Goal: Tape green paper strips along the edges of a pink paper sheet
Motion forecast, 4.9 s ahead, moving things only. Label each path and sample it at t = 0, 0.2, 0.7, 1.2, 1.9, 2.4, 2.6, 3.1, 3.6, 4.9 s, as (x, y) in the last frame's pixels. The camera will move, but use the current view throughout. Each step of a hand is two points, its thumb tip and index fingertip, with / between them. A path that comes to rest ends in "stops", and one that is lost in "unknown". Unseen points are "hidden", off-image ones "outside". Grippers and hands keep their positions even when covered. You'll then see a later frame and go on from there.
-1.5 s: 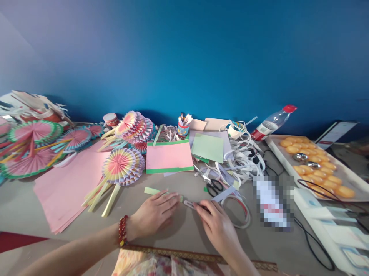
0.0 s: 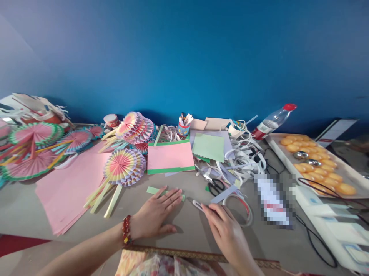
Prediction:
small utility knife: (198, 205) (196, 203) (195, 203) (192, 207) (187, 206) (183, 206) (182, 205) (176, 204) stops
left hand: (177, 233)/(185, 198) (178, 234)/(185, 198) (178, 234)/(185, 198) (176, 236)/(183, 197) (170, 235)/(179, 197) (170, 236)/(179, 197) (166, 229)/(174, 194) (163, 230)/(171, 194) (168, 237)/(174, 196) unknown
right hand: (211, 216)/(200, 205) (208, 212)/(198, 202) (207, 212)/(197, 203) (204, 216)/(193, 207) (198, 215)/(188, 205) (192, 214)/(183, 205) (193, 214)/(183, 204) (184, 213)/(176, 204) stops

